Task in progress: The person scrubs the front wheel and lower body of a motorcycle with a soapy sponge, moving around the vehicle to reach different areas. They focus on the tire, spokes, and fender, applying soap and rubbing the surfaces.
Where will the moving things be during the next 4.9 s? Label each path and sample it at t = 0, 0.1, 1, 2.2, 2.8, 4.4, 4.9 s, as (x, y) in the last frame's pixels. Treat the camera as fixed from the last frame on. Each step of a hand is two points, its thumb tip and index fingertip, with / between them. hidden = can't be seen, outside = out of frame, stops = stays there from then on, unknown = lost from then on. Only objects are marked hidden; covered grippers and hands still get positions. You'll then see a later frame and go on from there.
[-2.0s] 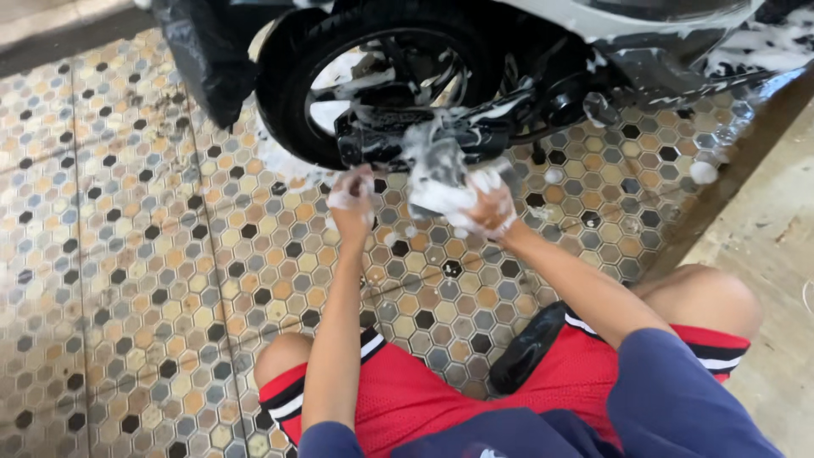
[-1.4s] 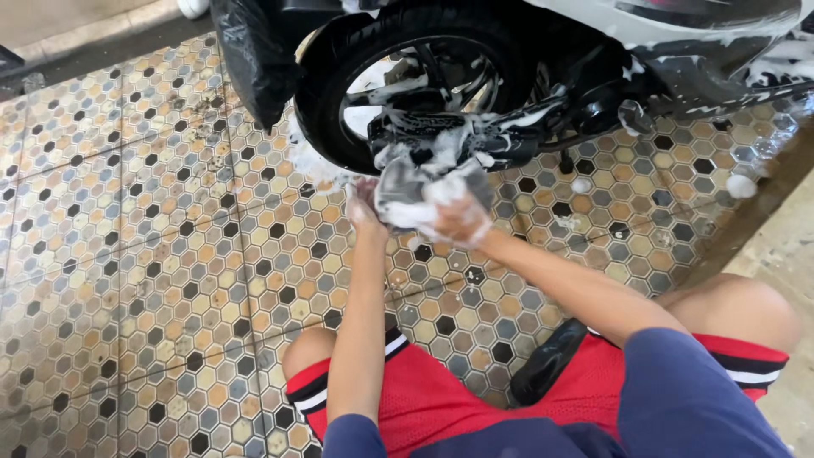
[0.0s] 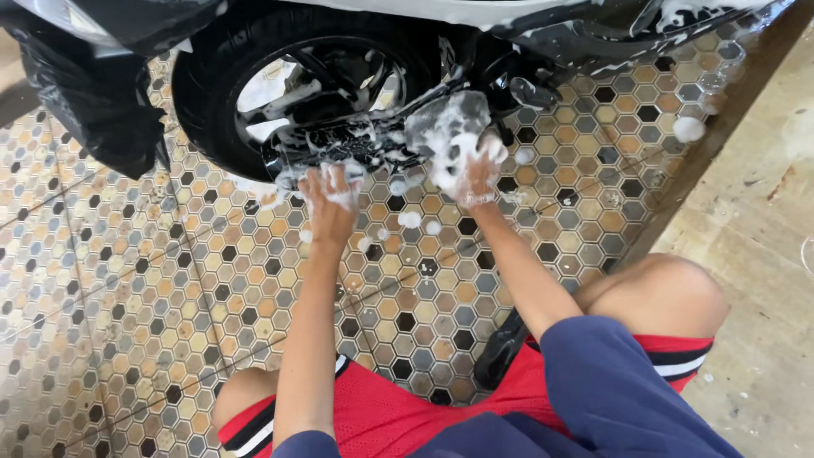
soapy gray sponge cloth: (450, 135) (449, 128) (432, 178) (373, 215) (336, 111) (391, 27) (380, 34)
black motorcycle wheel: (305, 99) (305, 99) (305, 99) (305, 99) (305, 99) (333, 81) (300, 87)
left hand: (362, 185)/(341, 175) (361, 184)/(340, 172) (362, 190)/(346, 180) (351, 233)/(324, 220) (351, 221)/(332, 196) (281, 140)/(259, 114) (268, 110)/(241, 78)
right hand: (439, 165)/(459, 147) (427, 154)/(455, 127) (445, 168)/(461, 166) (379, 221)/(387, 210) (339, 144)/(350, 112) (395, 39)/(396, 19) (391, 59)/(399, 13)

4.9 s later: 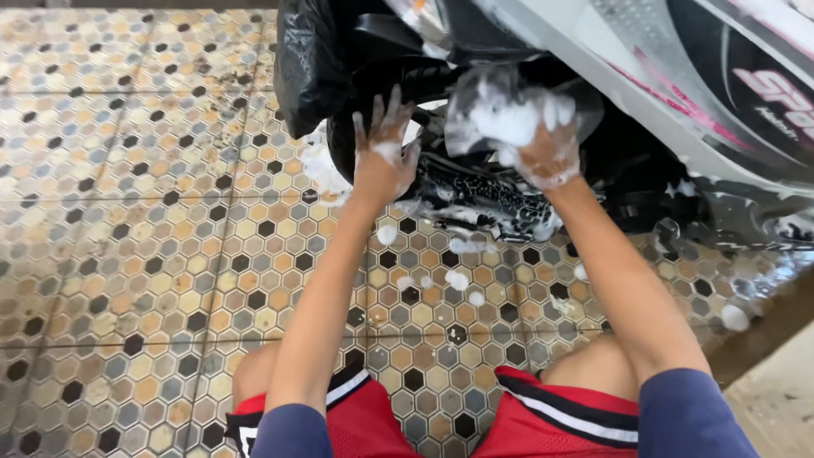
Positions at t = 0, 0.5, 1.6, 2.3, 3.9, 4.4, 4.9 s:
soapy gray sponge cloth: (509, 117) (497, 107) (503, 123) (532, 121) (541, 128) (524, 122) (528, 131)
left hand: (415, 141)/(411, 105) (407, 137)/(383, 111) (445, 130)/(440, 101) (396, 131)/(391, 84) (380, 138)/(368, 111) (377, 139)/(362, 111) (374, 142)/(359, 105)
right hand: (508, 142)/(534, 109) (486, 114)/(510, 98) (484, 128)/(511, 89) (502, 106)/(502, 80) (510, 117)/(519, 117) (560, 151)/(556, 144) (560, 140)/(561, 138)

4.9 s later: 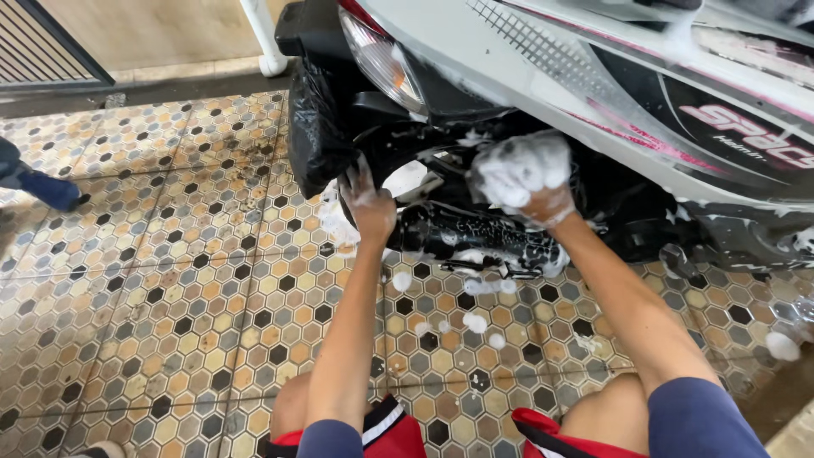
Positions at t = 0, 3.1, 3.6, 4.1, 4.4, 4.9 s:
soapy gray sponge cloth: (519, 168) (529, 169) (481, 163) (501, 162) (537, 172) (505, 168)
left hand: (380, 191)/(365, 160) (384, 170)/(366, 157) (387, 167)/(373, 155) (392, 178)/(382, 161) (387, 189)/(371, 168) (396, 170)/(387, 155)
right hand: (548, 174)/(551, 172) (517, 172)/(516, 167) (522, 166)/(517, 179) (489, 166)/(491, 164) (515, 214)/(518, 212) (540, 168)/(543, 177)

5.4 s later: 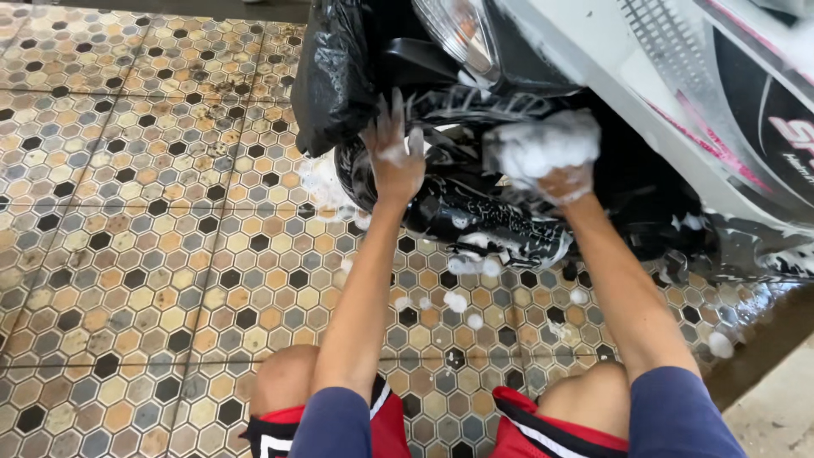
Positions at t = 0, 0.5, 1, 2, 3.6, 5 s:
soapy gray sponge cloth: (542, 146) (541, 142) (550, 147) (553, 151) (466, 155) (480, 178)
left hand: (411, 131)/(396, 106) (404, 128)/(390, 110) (428, 133)/(405, 94) (402, 139)/(399, 96) (394, 129)/(378, 118) (384, 147)/(361, 133)
right hand: (588, 157)/(566, 162) (571, 163)/(560, 177) (585, 124)/(587, 139) (541, 138)/(546, 153) (540, 154)/(546, 166) (507, 181)/(507, 188)

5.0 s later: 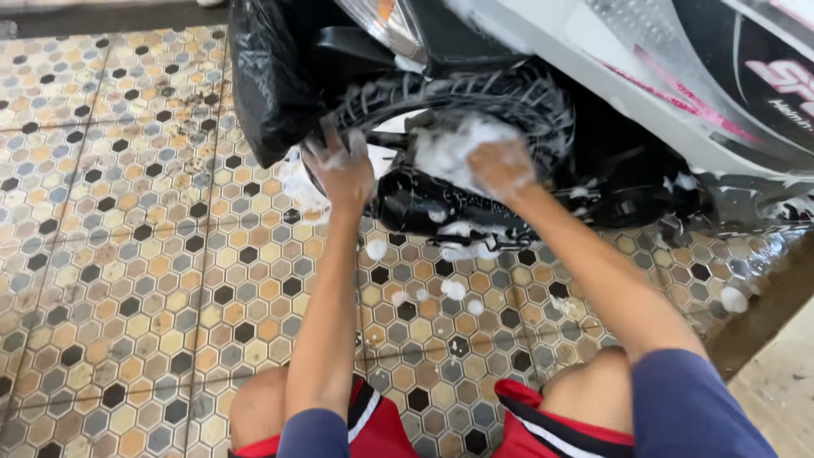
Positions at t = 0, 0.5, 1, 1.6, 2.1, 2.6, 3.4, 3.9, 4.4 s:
soapy gray sponge cloth: (466, 150) (445, 139) (452, 135) (462, 119) (555, 112) (528, 130) (501, 99) (440, 107) (413, 104)
black motorcycle wheel: (443, 150) (441, 138) (441, 133) (437, 132) (443, 137) (440, 136) (440, 148) (452, 144) (446, 144)
left hand: (355, 130)/(330, 119) (349, 119)/(330, 103) (365, 129)/(345, 88) (359, 146)/(333, 122) (358, 129)/(340, 97) (373, 135)/(342, 105) (387, 138)/(355, 101) (357, 158)/(331, 132) (359, 159)/(342, 115)
right hand: (494, 150)/(495, 157) (466, 146)/(469, 151) (513, 123)/(511, 139) (461, 117)/(467, 110) (547, 114)/(550, 96) (488, 124)/(500, 118) (495, 93)/(497, 84) (478, 72)/(481, 84) (455, 90)/(447, 102)

